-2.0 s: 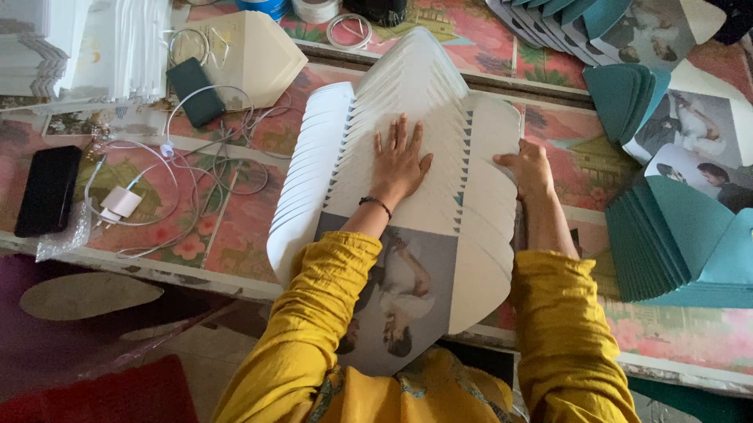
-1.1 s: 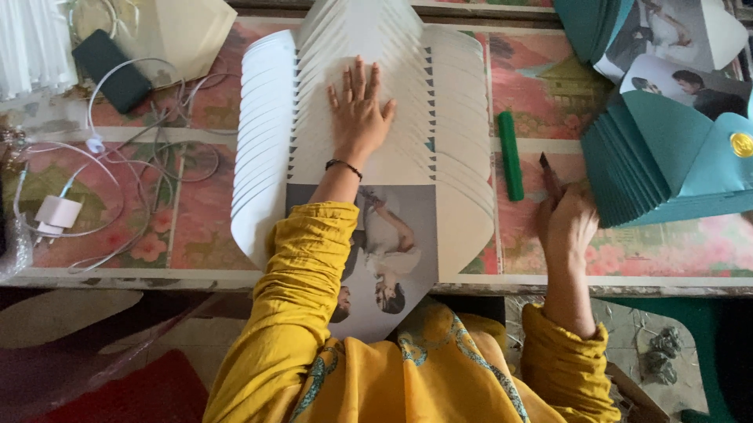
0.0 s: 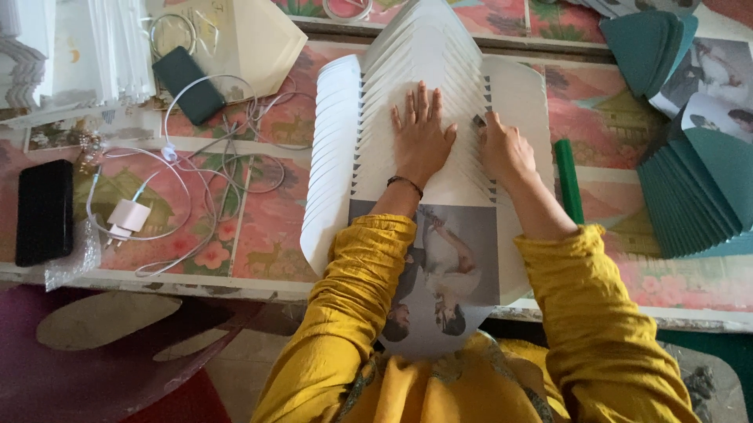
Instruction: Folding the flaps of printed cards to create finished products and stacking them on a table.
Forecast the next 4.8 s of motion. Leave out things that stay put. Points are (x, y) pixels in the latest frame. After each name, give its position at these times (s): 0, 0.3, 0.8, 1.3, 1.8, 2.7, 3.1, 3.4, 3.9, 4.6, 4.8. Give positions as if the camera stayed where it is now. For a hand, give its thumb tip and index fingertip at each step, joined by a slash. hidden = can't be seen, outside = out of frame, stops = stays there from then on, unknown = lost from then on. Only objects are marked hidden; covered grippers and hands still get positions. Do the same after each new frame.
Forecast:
red utility knife: (481, 125) (479, 115) (478, 117) (475, 112) (470, 101) (464, 84) (463, 81) (461, 68) (460, 61) hidden hidden
right hand: (484, 132)/(487, 121) (481, 130)/(481, 112) (482, 138)/(481, 112) (477, 132)/(482, 101) (459, 125)/(480, 97) (465, 111)/(473, 78) (466, 107)/(474, 75) (466, 87)/(471, 60) (469, 78)/(470, 58) (469, 29)/(464, 33) (472, 8)/(475, 12)

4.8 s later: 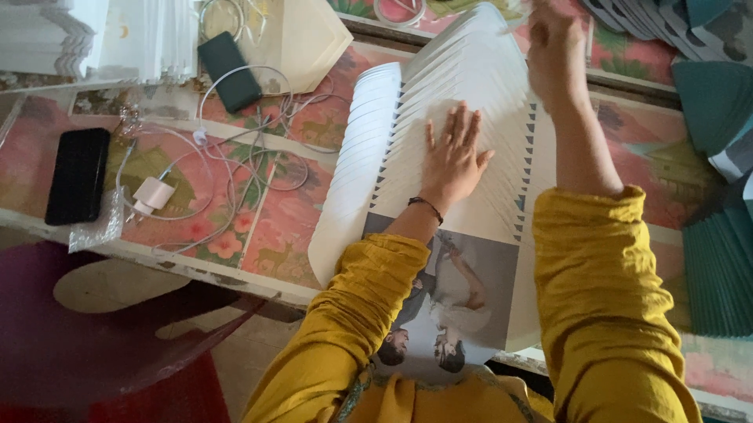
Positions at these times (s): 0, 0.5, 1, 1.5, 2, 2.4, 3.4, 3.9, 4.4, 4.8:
bunch of white tape backing strips: hidden hidden hidden (414, 111) (414, 92) (412, 92) (549, 10) (542, 193) (528, 193) (469, 169)
left hand: (492, 150)/(478, 110) (498, 162)/(482, 115) (450, 190)/(437, 149) (409, 232)/(401, 193) (391, 246)/(387, 211) (488, 170)/(484, 137) (507, 168)/(495, 120) (499, 163)/(497, 121) (470, 211)/(473, 173) (481, 238)/(466, 195)
right hand: (540, 33)/(543, 38) (427, 123)/(421, 104) (424, 110)/(432, 105) (421, 103)/(411, 88) (428, 88)/(421, 71) (432, 99)/(420, 66) (567, 17)/(562, 16) (532, 200)/(517, 208) (523, 192)/(507, 203) (483, 178)/(480, 146)

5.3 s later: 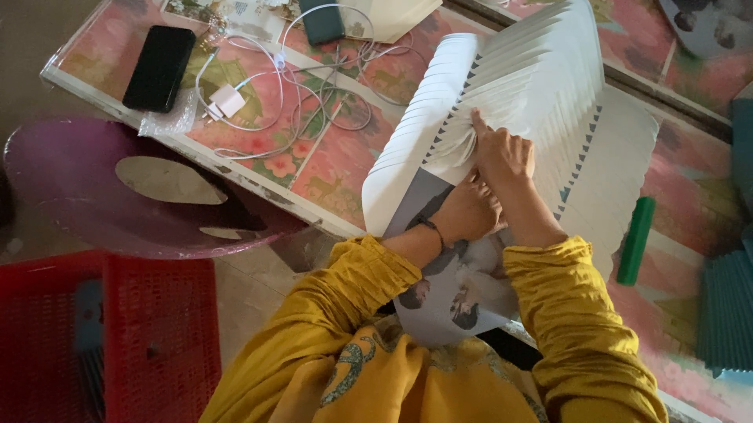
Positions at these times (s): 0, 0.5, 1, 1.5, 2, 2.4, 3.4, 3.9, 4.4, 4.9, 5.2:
bunch of white tape backing strips: (473, 132) (464, 135) (467, 133) (470, 130) (475, 112) (479, 99) (582, 179) (564, 181) (564, 175) (559, 178) (558, 174)
left hand: (510, 216)/(494, 206) (504, 203)/(491, 212) (507, 213)/(501, 214) (518, 216)/(508, 203) (514, 220)/(504, 214) (510, 220)/(501, 203) (521, 225)/(527, 169) stops
right hand: (483, 143)/(475, 113) (480, 140)/(474, 113) (479, 150)/(476, 106) (479, 134)/(472, 104) (479, 131)/(476, 104) (477, 118)/(474, 95) (588, 192)/(594, 170) (561, 199)/(569, 172) (557, 194)/(572, 164) (555, 193)/(566, 167) (551, 191)/(566, 164)

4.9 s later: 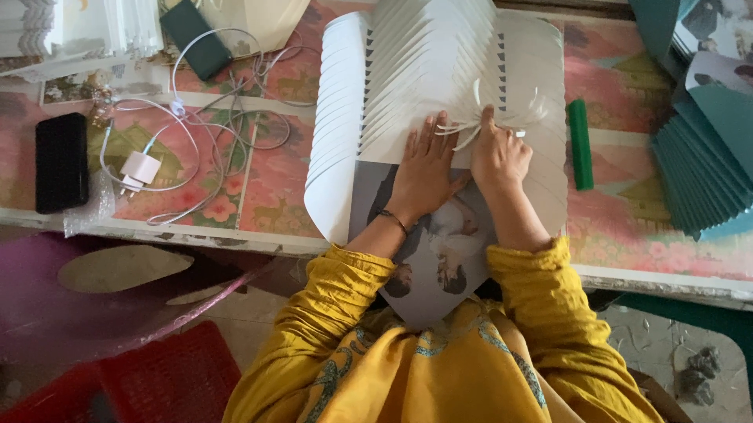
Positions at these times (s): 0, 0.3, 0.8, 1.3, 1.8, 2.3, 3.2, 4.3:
bunch of white tape backing strips: (488, 119) (486, 116) (483, 95) (490, 62) (506, 98) (469, 103) (465, 92) (482, 171)
left hand: (473, 173)/(456, 124) (471, 176)/(456, 124) (469, 175)/(456, 124) (467, 176)/(456, 125) (474, 188)/(457, 136) (469, 194)/(459, 148) (473, 193)/(457, 147) (472, 211)/(457, 158)
right hand: (490, 134)/(491, 106) (486, 134)/(490, 103) (486, 116)/(489, 84) (497, 75)/(494, 58) (510, 108)/(502, 85) (471, 124)/(471, 91) (473, 112)/(468, 75) (493, 187)/(485, 154)

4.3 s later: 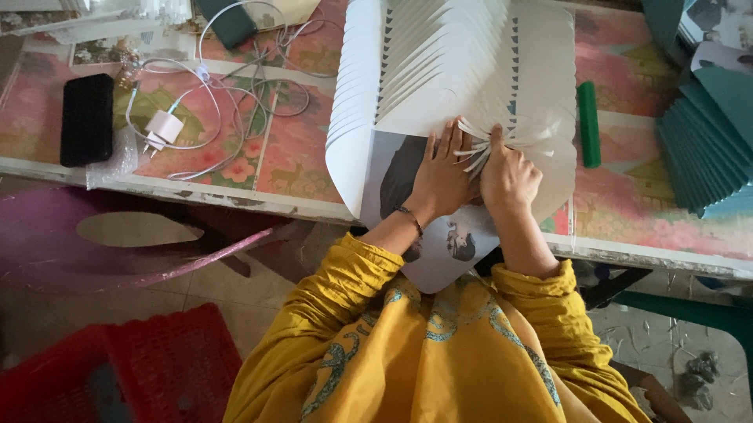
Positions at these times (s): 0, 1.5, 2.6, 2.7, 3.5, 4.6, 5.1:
bunch of white tape backing strips: (494, 143) (513, 108) (466, 154) (464, 154) (464, 156) (490, 151) (499, 104)
left hand: (482, 183)/(470, 130) (485, 195)/(468, 136) (421, 91)/(412, 80) (424, 89)/(415, 79) (414, 87)/(409, 90) (476, 149)/(456, 116) (480, 167)/(457, 116)
right hand: (504, 159)/(497, 127) (517, 123)/(516, 102) (478, 176)/(466, 142) (480, 176)/(466, 142) (481, 173)/(463, 141) (506, 165)/(489, 134) (508, 114)/(502, 96)

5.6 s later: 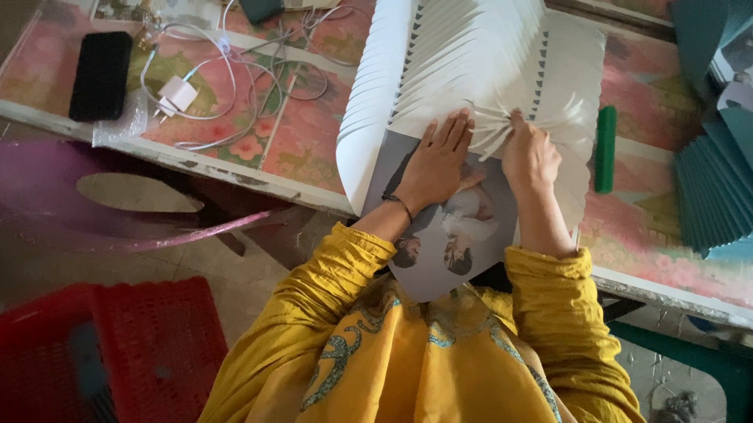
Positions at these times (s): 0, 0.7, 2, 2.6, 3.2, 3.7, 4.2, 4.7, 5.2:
bunch of white tape backing strips: (513, 123) (548, 79) (493, 96) (608, 63) (446, 121) (443, 131) (437, 137) (466, 130) (415, 129)
left hand: (487, 178)/(473, 122) (484, 181)/(471, 123) (484, 177)/(473, 123) (490, 176)/(486, 126) (466, 193)/(462, 183) (403, 137)/(396, 123) (404, 142)/(398, 123) (459, 198)/(457, 159) (462, 204)/(442, 189)
right hand: (518, 121)/(523, 108) (560, 101)/(560, 75) (501, 108)/(500, 88) (606, 95)/(616, 57) (461, 137)/(443, 112) (456, 141)/(438, 109) (455, 151)/(435, 120) (466, 140)/(459, 115) (434, 138)/(412, 120)

